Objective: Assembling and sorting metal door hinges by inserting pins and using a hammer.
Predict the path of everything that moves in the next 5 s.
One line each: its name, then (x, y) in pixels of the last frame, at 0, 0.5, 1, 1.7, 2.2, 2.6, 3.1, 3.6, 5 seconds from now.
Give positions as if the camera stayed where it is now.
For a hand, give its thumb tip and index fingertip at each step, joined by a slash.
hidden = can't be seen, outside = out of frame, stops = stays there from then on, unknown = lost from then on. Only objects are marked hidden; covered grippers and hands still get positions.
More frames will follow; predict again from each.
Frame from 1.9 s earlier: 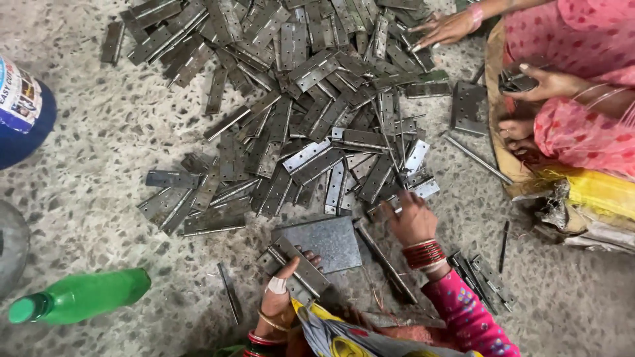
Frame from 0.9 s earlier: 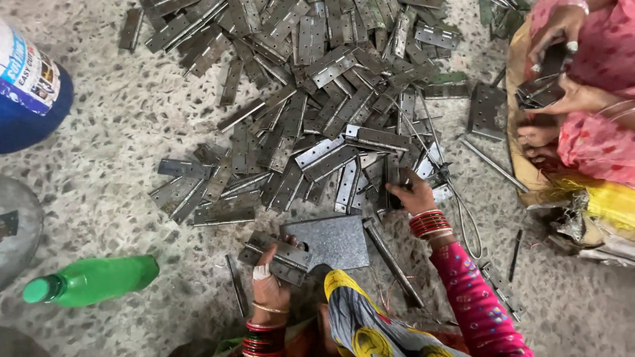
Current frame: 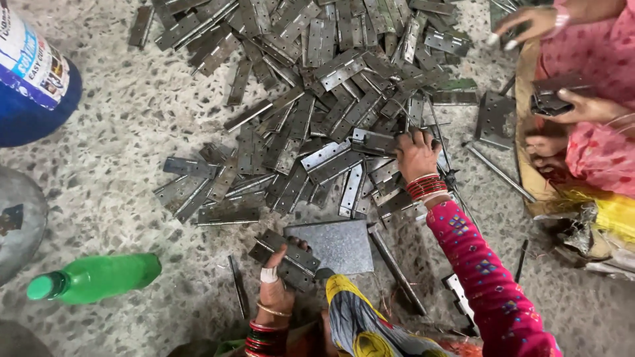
metal hinge: (377, 143) (319, 235) hidden hidden hidden hidden hidden hidden hidden
metal hinge: hidden hidden hidden (404, 205) (406, 201) (405, 202) (400, 201) (394, 218) hidden
left hand: (283, 248)/(291, 241) (278, 246)/(293, 234) (288, 249)/(296, 234) (281, 247)/(288, 235) (283, 245)/(290, 233) (285, 244)/(291, 232) (287, 244)/(292, 230) (289, 242)/(295, 230) (287, 245)/(287, 228)
right hand: (396, 155)/(399, 141) (345, 208)/(349, 205) (375, 143)/(379, 140) (391, 209)/(396, 193) (418, 210)/(413, 200) (420, 222)/(401, 197) (412, 202)/(406, 192) (392, 235)/(402, 221) (431, 213)/(433, 206)

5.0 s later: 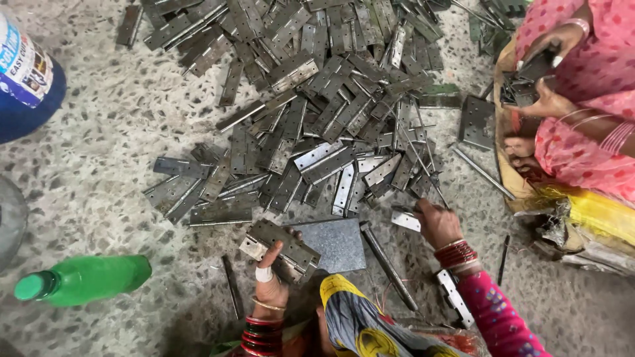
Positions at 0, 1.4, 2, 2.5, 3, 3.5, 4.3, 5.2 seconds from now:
stack of metal hinges: (281, 252) (289, 251) (289, 259) (288, 260) (284, 255) (284, 255) (300, 252) (336, 242)
large steel bolt hammer: (388, 266) (388, 266) (388, 266) (388, 266) hidden hidden hidden (446, 237)
bent metal wire: (433, 181) (506, 270) (484, 334) stops
metal hinge: hidden (433, 172) (439, 175) (429, 186) (335, 238) (321, 230) hidden hidden
left hand: (279, 245)/(278, 229) (274, 248)/(288, 226) (282, 253)/(290, 233) (281, 253)/(288, 235) (276, 249)/(284, 232) (266, 254)/(279, 238) (312, 250)/(305, 237) (352, 251)/(327, 222)
right hand: (417, 213)/(419, 207) (510, 285)/(517, 287) (429, 179)/(445, 187) (426, 188)/(435, 186) (349, 250)/(350, 223) (338, 238)/(341, 233) (328, 267)/(326, 242) (437, 274)/(429, 264)

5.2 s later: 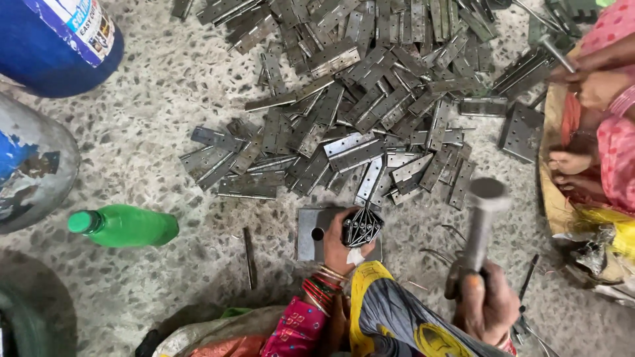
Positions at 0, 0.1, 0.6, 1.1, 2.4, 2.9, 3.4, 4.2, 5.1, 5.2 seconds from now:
stack of metal hinges: (361, 228) (363, 225) (359, 228) (364, 225) (290, 238) hidden hidden hidden hidden hidden
stack of metal hinges: hidden hidden hidden hidden hidden hidden hidden (442, 170) (406, 193) (357, 217)
large steel bolt hammer: (478, 236) (462, 255) (385, 234) (394, 223) (405, 255) stops
left hand: (376, 240)/(355, 208) (375, 241)/(354, 208) (377, 240)/(354, 210) (377, 241)/(357, 210) (281, 221)/(277, 202) unknown
right hand: (462, 273)/(455, 263) (449, 282)/(451, 255) (407, 262)/(407, 244) (412, 253)/(407, 253) unknown

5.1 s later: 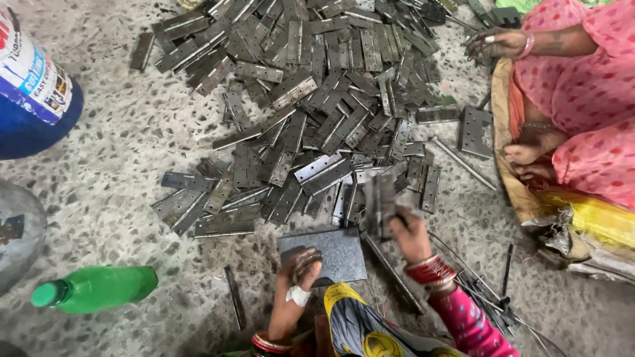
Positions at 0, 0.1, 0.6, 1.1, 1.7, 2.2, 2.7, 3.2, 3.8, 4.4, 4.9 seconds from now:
stack of metal hinges: (380, 206) (337, 238) (293, 273) (290, 271) (290, 271) (288, 273) (281, 269) (285, 267) (277, 261) (271, 259) (278, 266)
metal hinge: hidden hidden hidden hidden hidden (425, 164) (423, 164) (405, 193) hidden hidden hidden
metal hinge: hidden hidden hidden hidden hidden hidden (383, 182) (383, 182) (384, 183) (351, 204) hidden
left hand: (315, 264)/(313, 249) (305, 260)/(313, 245) (286, 257)/(297, 251) (287, 256)/(294, 249) (289, 255)/(294, 246) (288, 259)/(295, 250) (278, 263)/(285, 250) (280, 255)/(291, 247) (271, 251)/(275, 238) (261, 250)/(272, 238) (278, 255)/(283, 246)
right hand: (392, 221)/(385, 213) (363, 248)/(355, 241) (420, 198)/(438, 194) (427, 195)/(440, 194) (436, 192)/(439, 190) (391, 186)/(397, 181) (420, 158)/(436, 172) (408, 190)/(415, 192) (392, 186)/(397, 198) (363, 204)/(363, 201) (396, 212)/(380, 194)

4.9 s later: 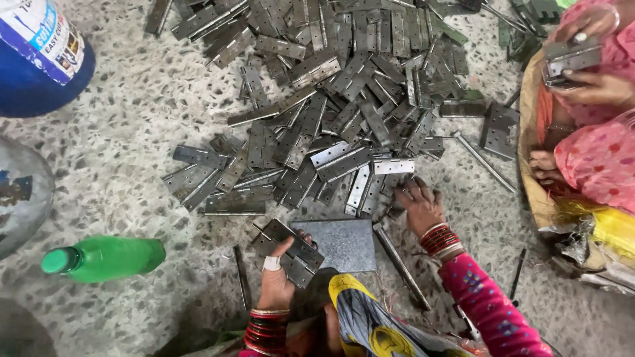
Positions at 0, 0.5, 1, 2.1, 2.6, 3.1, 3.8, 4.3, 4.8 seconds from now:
metal hinge: (399, 198) (398, 206) (307, 244) hidden hidden hidden hidden hidden hidden
metal hinge: hidden hidden hidden hidden (382, 146) (379, 143) (321, 234) hidden hidden
metal hinge: hidden hidden hidden hidden hidden hidden (385, 175) (386, 177) (378, 193)
left hand: (289, 241)/(294, 232) (288, 241)/(297, 232) (291, 240)/(301, 234) (290, 245)/(299, 234) (298, 250)/(297, 231) (293, 246)/(297, 234) (284, 245)/(298, 232) (292, 246)/(297, 233) (291, 245)/(298, 231)
right hand: (412, 209)/(397, 189) (413, 208)/(414, 200) (323, 252)/(326, 233) (360, 235)/(361, 212) (343, 229)/(350, 220) (371, 154)/(391, 146) (341, 233)/(342, 225) (361, 195)/(387, 186) (389, 192)/(392, 194)

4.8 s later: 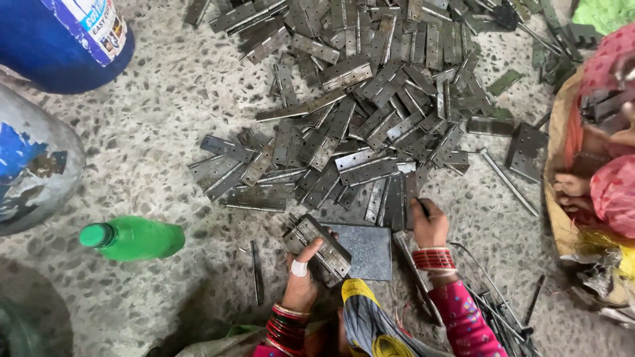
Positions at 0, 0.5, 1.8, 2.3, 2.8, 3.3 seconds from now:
stack of metal hinges: (317, 251) (316, 248) (320, 254) (351, 239) (363, 240) (362, 239)
large steel bolt hammer: (417, 277) hidden hidden hidden (410, 264) (479, 262)
metal hinge: (402, 201) (344, 235) hidden hidden hidden hidden
metal hinge: hidden (382, 194) (332, 238) hidden hidden hidden
left hand: (315, 243)/(322, 231) (317, 245)/(319, 232) (303, 244)/(317, 231) (369, 252)/(347, 220) (375, 248)/(354, 218) (374, 251)/(352, 219)
right hand: (412, 201)/(415, 204) (350, 227)/(354, 216) (353, 237)/(357, 232) (378, 252)/(371, 236) (411, 279)/(423, 274) (453, 285)/(454, 266)

